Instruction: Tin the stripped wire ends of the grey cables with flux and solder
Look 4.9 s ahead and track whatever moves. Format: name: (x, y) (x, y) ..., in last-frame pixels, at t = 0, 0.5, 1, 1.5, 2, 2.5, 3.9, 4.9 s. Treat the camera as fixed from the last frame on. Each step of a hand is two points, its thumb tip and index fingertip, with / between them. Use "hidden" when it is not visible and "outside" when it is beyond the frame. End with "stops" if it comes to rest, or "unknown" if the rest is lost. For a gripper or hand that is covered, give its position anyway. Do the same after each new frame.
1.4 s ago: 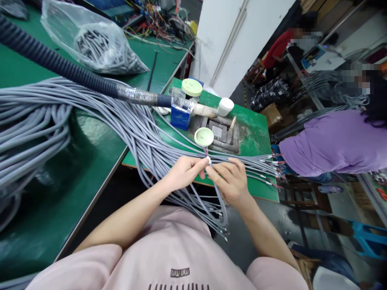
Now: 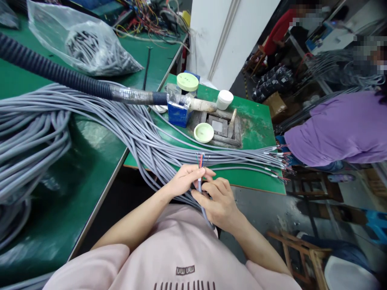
grey cable with stripped wire ends: (204, 213) (204, 214) (252, 225) hidden hidden hidden hidden hidden
grey cable with stripped wire ends: (245, 168) (245, 168) (245, 168) (245, 168) (251, 180) (248, 205) (218, 210) (225, 208)
left hand: (207, 169)/(213, 175) (207, 171)/(216, 172) (213, 207)/(212, 211) (215, 178)/(216, 170) (217, 178)/(216, 179) (219, 189)/(219, 188) (217, 164)/(210, 165) (218, 179)/(218, 181)
right hand: (201, 195)/(192, 192) (202, 196)/(192, 193) (262, 211)/(257, 208) (217, 207)/(213, 199) (244, 183)/(235, 188) (254, 184)/(248, 179) (217, 180)/(210, 184) (220, 173)/(219, 184)

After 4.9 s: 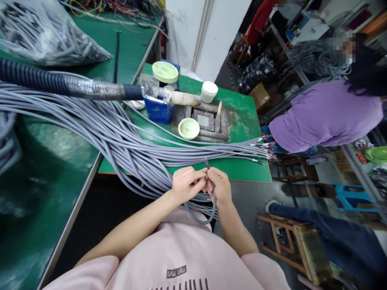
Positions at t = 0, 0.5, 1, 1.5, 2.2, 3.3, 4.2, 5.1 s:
grey cable with stripped wire ends: (213, 208) (215, 203) (211, 198) (224, 169) (223, 163) (225, 155) (225, 156) (231, 176)
left hand: (206, 177)/(206, 179) (208, 173)/(205, 173) (205, 168)/(201, 168) (195, 164)/(196, 165) (195, 165)/(196, 166) (188, 162)/(190, 162) stops
right hand: (208, 170)/(207, 182) (211, 174)/(207, 171) (207, 165)/(205, 169) (199, 126)/(201, 133) (192, 126)/(194, 129) (206, 118)/(209, 119) (206, 117)/(209, 119) (219, 133)/(221, 140)

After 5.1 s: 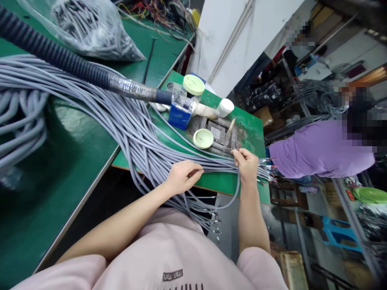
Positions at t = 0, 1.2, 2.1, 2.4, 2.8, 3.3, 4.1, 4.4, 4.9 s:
grey cable with stripped wire ends: (237, 192) (218, 220) (217, 222) (218, 224) (213, 234) (212, 232) (208, 232) stops
left hand: (202, 171)/(202, 172) (221, 178)/(217, 179) (217, 179)/(215, 168) (222, 182)/(224, 184) (228, 198)/(224, 202) (233, 207)/(224, 211) (222, 199)/(217, 205) (224, 203)/(216, 209) (221, 199)/(217, 203)
right hand: (234, 150)/(233, 156) (219, 178)/(218, 188) (221, 185)/(220, 174) (219, 188)/(220, 174) (222, 184)/(216, 188) (227, 182)/(223, 190) (224, 182)/(221, 188) (219, 180)/(218, 188) (222, 180)/(217, 184)

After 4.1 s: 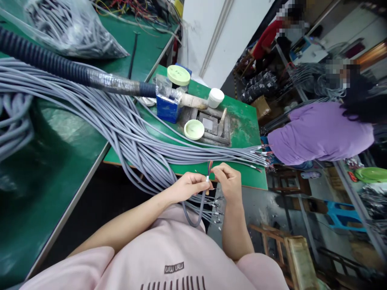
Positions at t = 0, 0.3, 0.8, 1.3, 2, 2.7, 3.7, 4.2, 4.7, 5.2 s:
grey cable with stripped wire ends: (200, 216) (200, 216) (202, 214) (202, 213) (202, 213) (203, 205) (222, 152) (218, 154) (229, 141) (227, 138)
left hand: (212, 184)/(210, 191) (213, 187)/(208, 195) (211, 183)/(209, 189) (212, 185)/(209, 191) (209, 183)/(208, 189) (204, 172)/(205, 177) (173, 144)/(176, 148) stops
right hand: (215, 168)/(212, 174) (209, 166)/(209, 174) (213, 167)/(208, 171) (210, 165)/(208, 170) (207, 162)/(205, 166) (210, 173)/(205, 169) (202, 124)/(199, 125) (196, 127)/(194, 127) (214, 116)/(212, 116) (217, 113)/(215, 115)

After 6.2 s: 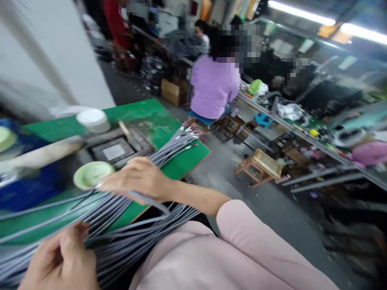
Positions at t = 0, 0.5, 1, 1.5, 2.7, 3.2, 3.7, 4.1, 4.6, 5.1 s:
grey cable with stripped wire ends: (148, 201) (159, 237) (169, 256) (178, 241) (169, 237) (165, 235) (167, 235) (167, 231) (170, 228) (170, 226)
right hand: (117, 186)/(104, 185) (132, 226)/(114, 233) (145, 249)/(129, 255) (158, 226)/(163, 236) (154, 217)/(158, 228) (149, 219)/(153, 229) (151, 220)/(154, 230) (146, 213)/(152, 220) (144, 206)/(147, 211) (141, 209)/(146, 211)

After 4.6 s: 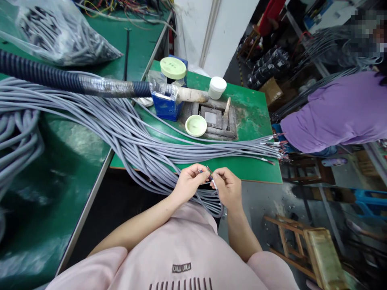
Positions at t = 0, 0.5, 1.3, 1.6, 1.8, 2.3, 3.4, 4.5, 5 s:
grey cable with stripped wire ends: (222, 209) (224, 208) (227, 206) (235, 193) (243, 181) (242, 149) (239, 146) (252, 172) (251, 184)
left hand: (213, 172)/(208, 175) (211, 172)/(207, 174) (211, 172)/(207, 174) (212, 173)/(210, 175) (209, 169)/(209, 170) (193, 155)/(194, 157) (191, 155)/(193, 156) (193, 155)/(193, 157) outside/(282, 289)
right hand: (214, 174)/(212, 179) (212, 174)/(212, 178) (214, 168)/(214, 172) (222, 159)/(223, 161) (229, 143)/(231, 146) (223, 119)/(223, 123) (216, 118)/(216, 119) (243, 139)/(245, 146) (251, 150)/(250, 156)

